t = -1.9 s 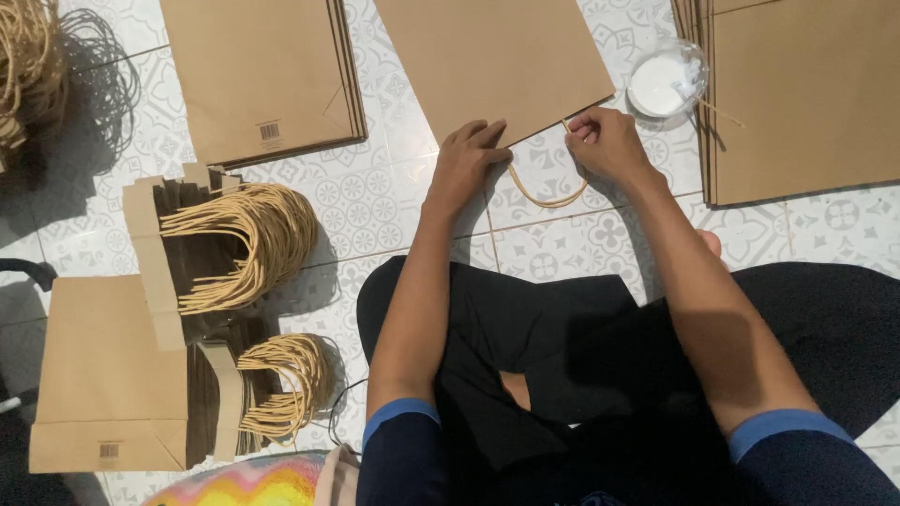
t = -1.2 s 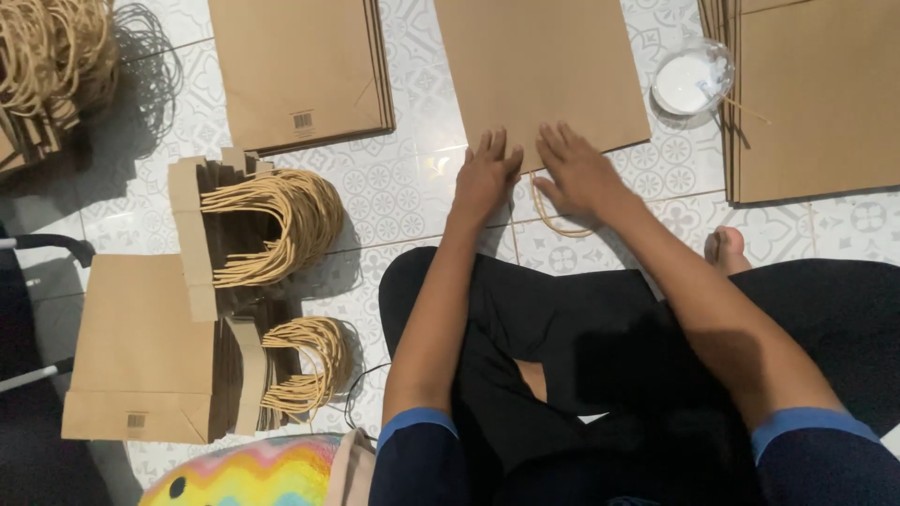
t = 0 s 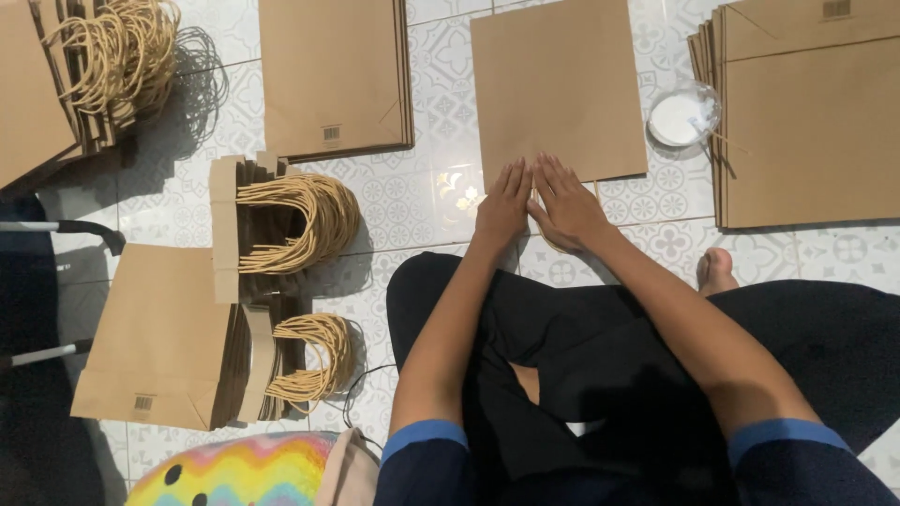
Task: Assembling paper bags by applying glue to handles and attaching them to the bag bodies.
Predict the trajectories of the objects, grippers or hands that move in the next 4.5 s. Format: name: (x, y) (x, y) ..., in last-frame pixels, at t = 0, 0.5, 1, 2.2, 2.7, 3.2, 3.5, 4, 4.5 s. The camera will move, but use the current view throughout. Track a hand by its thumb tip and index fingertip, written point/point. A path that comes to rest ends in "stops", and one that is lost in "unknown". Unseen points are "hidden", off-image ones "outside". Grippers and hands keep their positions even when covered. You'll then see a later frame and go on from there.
brown paper bag with twine handles: (558, 93) (559, 94) (559, 94) (559, 94) (559, 94) (559, 94) (559, 94) (555, 94) (534, 105)
left hand: (530, 201)/(530, 167) (523, 190)/(502, 160) (527, 205)/(534, 171) (531, 200)/(536, 168) (533, 203)/(531, 169) (534, 196)/(529, 164) (536, 193)/(534, 162) (528, 197)/(524, 163) (530, 208)/(544, 178)
right hand: (528, 204)/(536, 167) (531, 203)/(536, 167) (528, 203)/(534, 169) (535, 193)/(539, 160) (540, 203)/(540, 173) (538, 203)/(538, 175) (542, 196)/(540, 166) (575, 192)/(577, 167) (575, 184)/(573, 158)

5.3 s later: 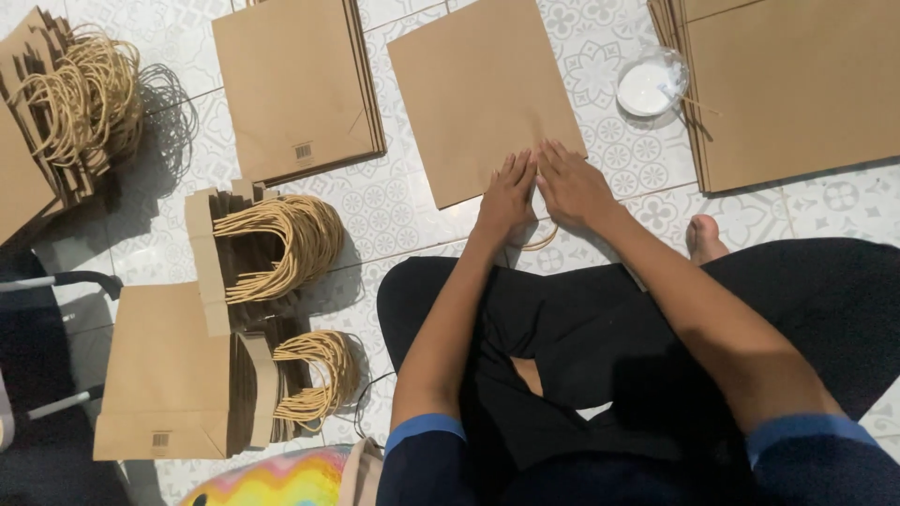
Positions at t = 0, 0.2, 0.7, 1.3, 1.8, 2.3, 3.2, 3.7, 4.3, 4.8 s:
brown paper bag with twine handles: (487, 100) (487, 100) (487, 100) (481, 88) (481, 83) (484, 62) (486, 55) (494, 26) (491, 55) (473, 67)
left hand: (531, 198)/(536, 159) (535, 191)/(539, 159) (505, 191)/(516, 162) (465, 198)/(452, 159) (475, 186)/(455, 146) (466, 161)/(461, 152) (436, 125)/(393, 100) (540, 164)/(485, 96) (499, 135)/(463, 104) (457, 130)/(444, 108)
right hand: (537, 177)/(539, 151) (532, 174)/(535, 147) (544, 186)/(567, 151) (553, 169)/(557, 131) (543, 162)/(550, 125) (550, 127)/(557, 123) (544, 112)/(539, 102) (553, 83)/(568, 63) (494, 131)/(512, 112) (571, 200)/(580, 180)

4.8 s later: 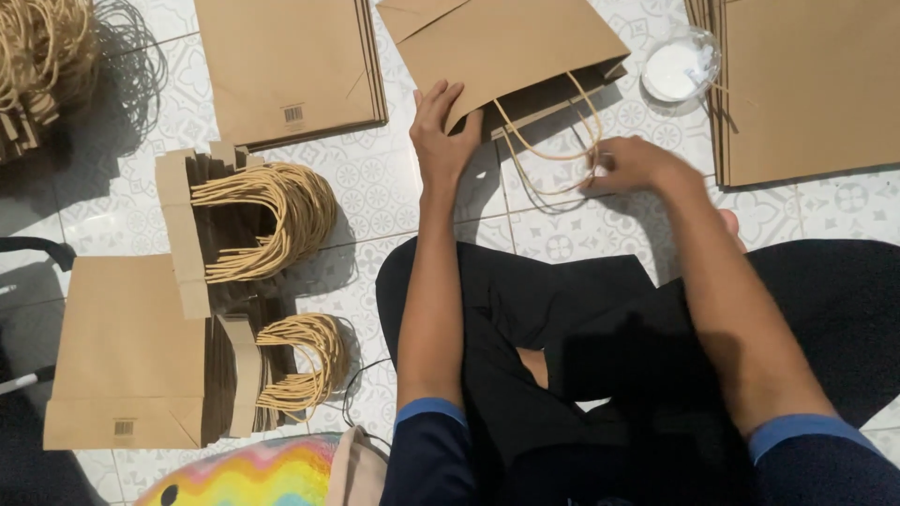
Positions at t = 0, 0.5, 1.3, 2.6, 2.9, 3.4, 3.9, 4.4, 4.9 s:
brown paper bag with twine handles: (503, 42) (505, 46) (507, 41) (506, 46) (511, 48) (515, 48) (518, 41) (516, 44) (508, 60)
left hand: (474, 113)/(460, 86) (479, 113)/(464, 87) (487, 122)/(472, 94) (498, 126)/(506, 101) (503, 116)/(507, 99) (500, 121)/(501, 98) (497, 123)/(509, 99) (517, 120)/(522, 109) (527, 122)/(532, 109)
right hand: (590, 192)/(598, 170) (570, 163)/(574, 140) (575, 131)/(586, 124) (593, 82)/(586, 101) (602, 67)/(588, 88) (601, 65)/(593, 79) (609, 64)/(598, 74) (541, 136)/(544, 135) (540, 143)/(543, 147)

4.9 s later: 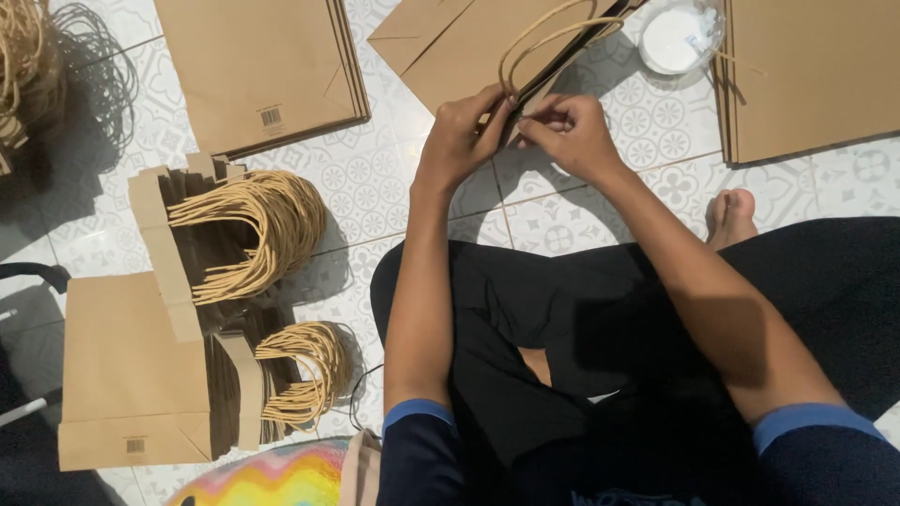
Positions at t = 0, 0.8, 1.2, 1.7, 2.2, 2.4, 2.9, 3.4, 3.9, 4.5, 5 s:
thin wooden glue stick: (733, 59) (733, 59) (746, 23) (751, 6) (753, 6) (752, 8) (762, 8) (691, 36) (563, 89) stops
right hand: (527, 128)/(530, 132) (730, 65)/(767, 39) (739, 21)/(751, 13) outside (756, 2)/outside outside/(773, 8) outside/(787, 8) (726, 20)/(756, 9) (570, 93)/(582, 77) (561, 96)/(570, 80) (559, 93)/(566, 79)

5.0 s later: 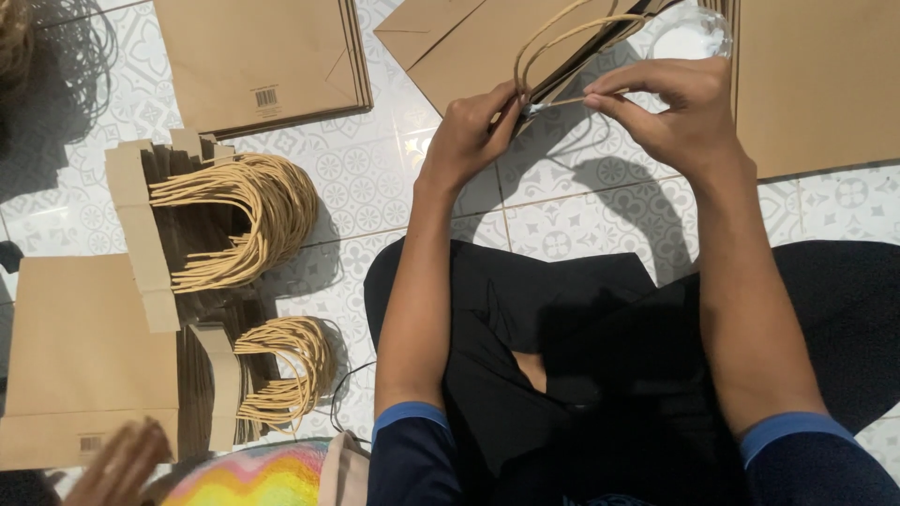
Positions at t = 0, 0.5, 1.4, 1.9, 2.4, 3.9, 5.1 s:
brown paper bag with twine handles: (503, 35) (509, 34) (511, 35) (512, 32) (512, 34) (511, 48) (530, 51)
thin wooden glue stick: (591, 97) (592, 98) (586, 89) (579, 94) (580, 94) (758, 55) (758, 55)
left hand: (523, 104)/(529, 95) (519, 106)/(525, 93) (515, 104)/(521, 92) (515, 102)/(520, 94) (515, 104)/(520, 93) (524, 148)/(524, 125) (502, 179)/(501, 137)
right hand: (586, 102)/(595, 88) (589, 102)/(599, 87) (587, 90)/(595, 79) (580, 96)/(585, 84) (581, 98)/(586, 83) (598, 97)/(598, 83) (534, 181)/(514, 140)

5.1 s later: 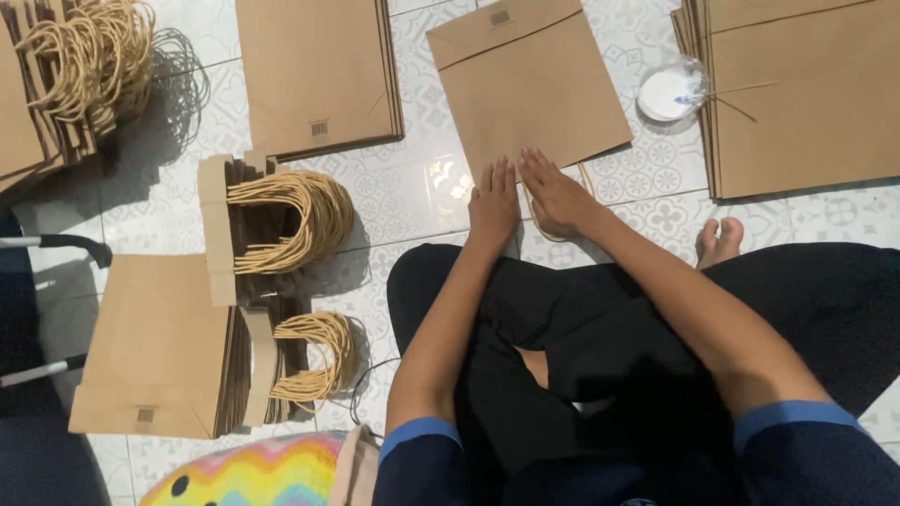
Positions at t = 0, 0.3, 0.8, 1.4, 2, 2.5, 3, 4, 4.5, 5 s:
left hand: (511, 201)/(510, 164) (509, 197)/(515, 160) (509, 207)/(514, 163) (514, 213)/(512, 164) (510, 212)/(514, 174) (517, 191)/(515, 157) (509, 207)/(513, 174) (512, 195)/(511, 163) (544, 191)/(551, 156) (560, 194)/(576, 156)
right hand: (536, 199)/(519, 162) (544, 197)/(527, 163) (545, 197)/(523, 159) (535, 199)/(524, 166) (536, 190)/(524, 159) (536, 189)/(524, 156) (538, 192)/(524, 156) (574, 195)/(564, 165) (584, 180)/(567, 147) (591, 167)/(579, 134)

